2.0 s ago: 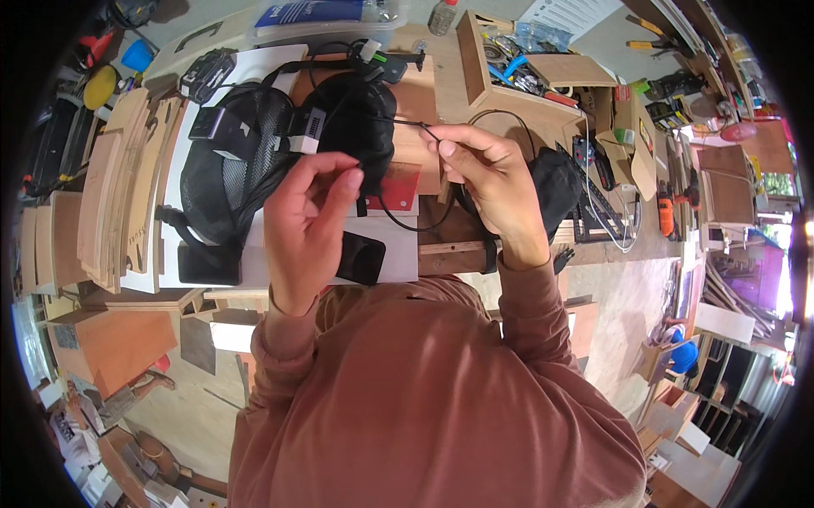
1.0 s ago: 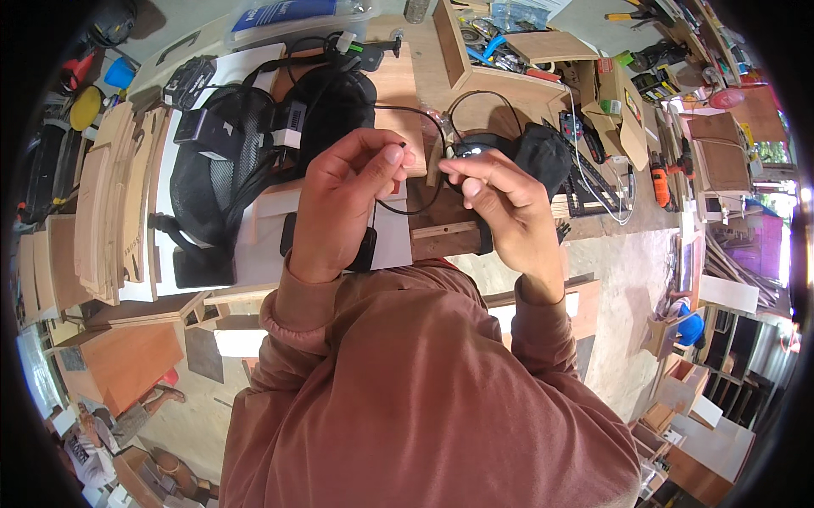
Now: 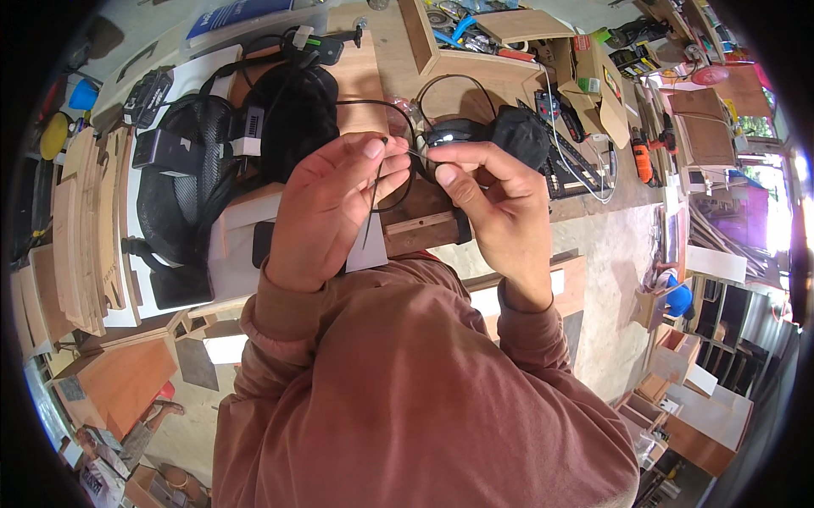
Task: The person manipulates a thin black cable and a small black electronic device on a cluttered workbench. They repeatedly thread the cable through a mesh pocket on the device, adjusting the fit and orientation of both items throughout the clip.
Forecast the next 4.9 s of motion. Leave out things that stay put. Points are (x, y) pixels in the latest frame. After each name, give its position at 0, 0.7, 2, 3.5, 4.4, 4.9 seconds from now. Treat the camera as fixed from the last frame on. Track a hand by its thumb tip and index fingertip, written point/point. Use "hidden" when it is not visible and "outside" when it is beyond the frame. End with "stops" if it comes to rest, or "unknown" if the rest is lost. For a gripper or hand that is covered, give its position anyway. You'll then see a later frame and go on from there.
long black zip tie: (374, 193) (383, 169) (397, 140) (389, 95) (371, 142) (360, 137)
short black zip tie piece: (429, 157) (411, 133) (415, 141) (409, 151) (349, 108) (376, 132)
left hand: (362, 144)/(386, 140) (373, 132)/(396, 125) (386, 141)/(398, 138) (396, 152)/(397, 142) (343, 121)/(340, 115) (372, 138)/(370, 128)
right hand: (439, 176)/(434, 150) (437, 154)/(436, 135) (436, 149)/(433, 139) (410, 160)/(411, 169) (419, 209)/(429, 225) (422, 174)/(413, 173)

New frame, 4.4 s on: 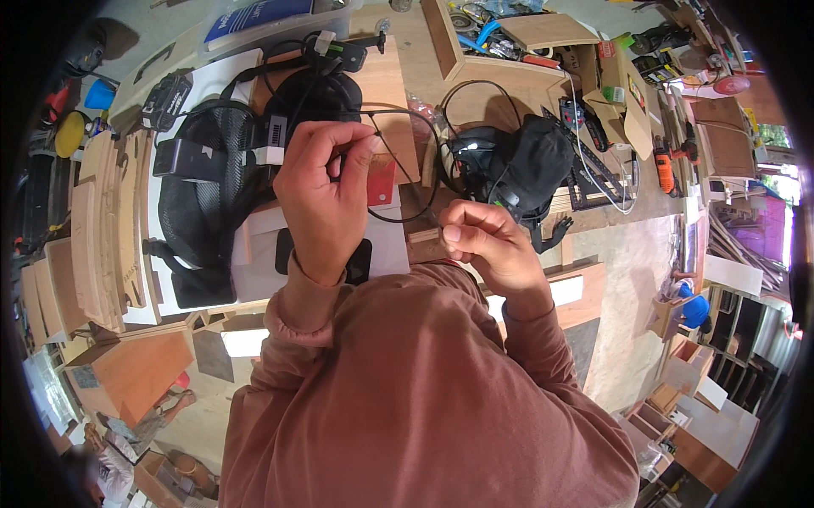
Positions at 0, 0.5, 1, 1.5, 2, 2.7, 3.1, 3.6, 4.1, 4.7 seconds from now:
long black zip tie: (397, 160) (385, 154) (367, 178) (373, 189) (368, 84) (408, 100) (424, 106) (438, 153) (400, 221) (430, 208)
short black zip tie piece: (374, 124) (402, 151) (363, 119) (383, 131) (411, 148) (414, 167) (427, 167) (445, 169) (457, 158) (457, 168)
left hand: (368, 138)/(365, 132) (398, 157)/(396, 146) (359, 128)/(369, 128) (351, 124)/(361, 123) (397, 147)/(390, 142) (396, 165)/(400, 151) (410, 166)/(417, 154) (423, 168)/(426, 158) (437, 175)/(447, 173) (443, 180)/(444, 184)
right hand: (444, 229)/(452, 244) (447, 194)/(438, 191) outside outside (413, 163)/(432, 157) (418, 175)/(423, 185) (450, 171)/(447, 158) (460, 181)/(459, 168) (468, 158)/(454, 146) (457, 171)/(449, 157)

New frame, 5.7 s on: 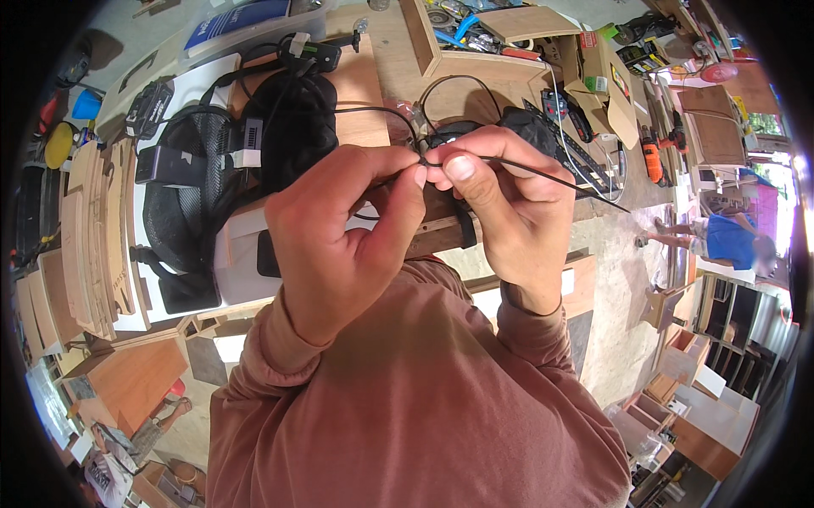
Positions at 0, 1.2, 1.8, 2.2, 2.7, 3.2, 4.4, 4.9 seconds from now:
long black zip tie: (521, 166) (463, 228) (484, 233) (467, 228) (483, 234) (500, 162) (528, 169) (511, 176)
left hand: (408, 170)/(405, 164) (412, 189)/(412, 177) (420, 184)/(420, 175) (415, 183)/(413, 174) (416, 180)/(413, 172) (415, 165)/(412, 154) (419, 173)/(419, 153) (411, 173)/(413, 154)
right hand: (445, 157)/(436, 152) (435, 151)/(414, 156) (441, 151)/(427, 149) (435, 141)/(416, 151) (431, 135)/(410, 147) (443, 162)/(447, 150) (449, 168)/(445, 158) (448, 179)/(443, 159)

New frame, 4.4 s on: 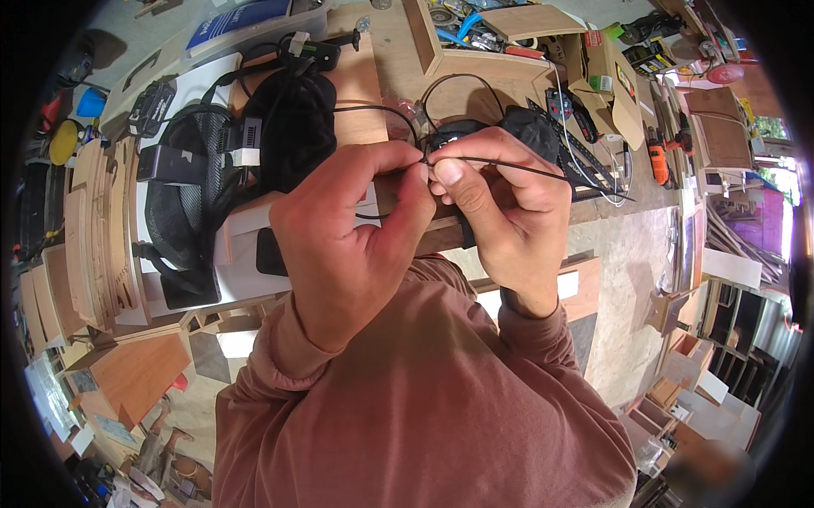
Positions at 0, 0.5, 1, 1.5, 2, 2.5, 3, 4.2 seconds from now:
long black zip tie: (521, 168) (502, 176) (462, 236) (498, 246) (440, 205) (510, 187) (498, 187) (387, 181)
short black zip tie piece: (430, 164) (426, 172) (429, 170) (419, 166) (420, 163) (418, 174) (404, 174) (413, 145)
left hand: (409, 172)/(408, 152) (401, 173)/(402, 153) (412, 192)/(416, 174) (404, 188)/(406, 176) (397, 177)/(396, 164) (401, 178)/(401, 164) (386, 178)/(387, 168) (400, 188)/(391, 178)
right hand: (439, 167)/(435, 157) (438, 179)/(432, 159) (439, 156)/(425, 159) (427, 150)/(415, 151) (425, 189)/(429, 164) (426, 173)/(421, 164) (413, 178)/(406, 167) (419, 128)/(412, 126)

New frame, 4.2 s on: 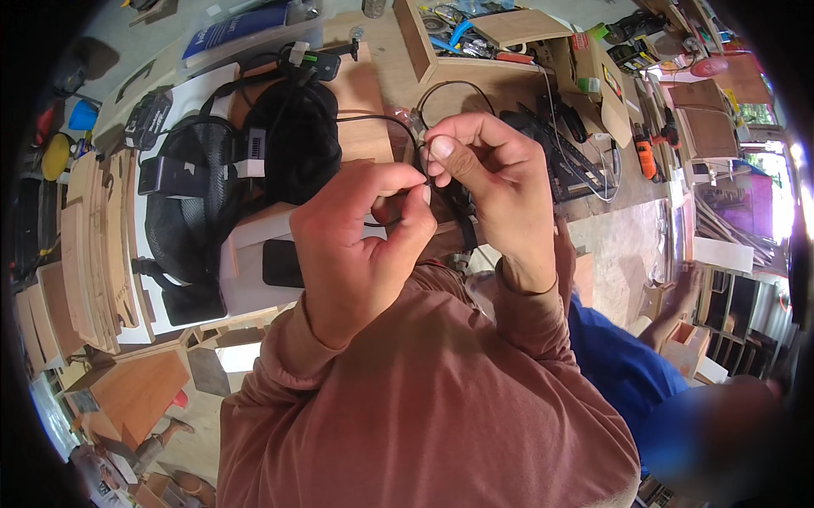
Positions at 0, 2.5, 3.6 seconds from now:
long black zip tie: (407, 190) hidden (138, 338)
left hand: (419, 196)/(412, 188) (75, 438)/(59, 375) (95, 356)/(89, 324)
right hand: (435, 139)/(427, 137) (420, 167)/(417, 165) (414, 155)/(408, 153)

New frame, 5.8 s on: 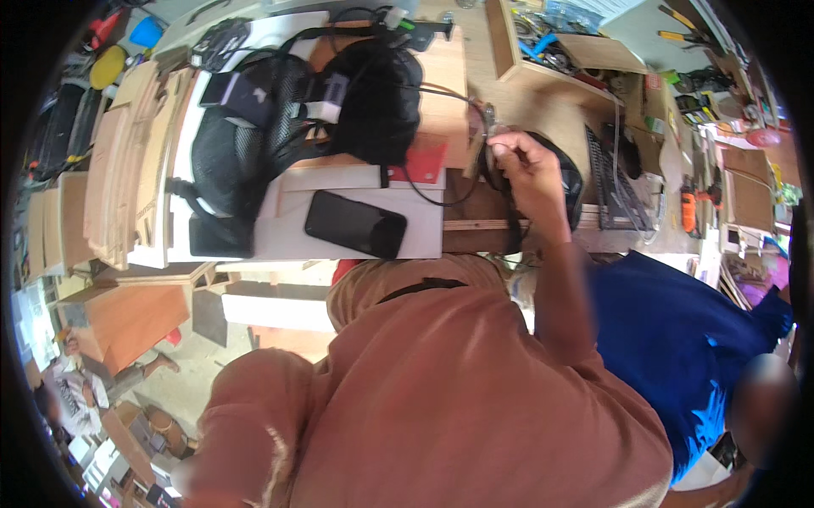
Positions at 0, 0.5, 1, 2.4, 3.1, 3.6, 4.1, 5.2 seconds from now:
long black zip tie: hidden hidden (75, 323) (452, 140) (460, 152) (466, 191) (480, 210) (468, 193)
short black zip tie piece: hidden hidden (537, 106) (527, 126) (525, 155) (530, 192) (535, 211) hidden
right hand: (498, 147)/(493, 144) (520, 126)/(511, 122) (546, 88)/(533, 78) (498, 136)/(495, 103) (531, 165)/(523, 149) (545, 195)/(523, 181) (545, 211)/(531, 196) (503, 210)/(516, 191)

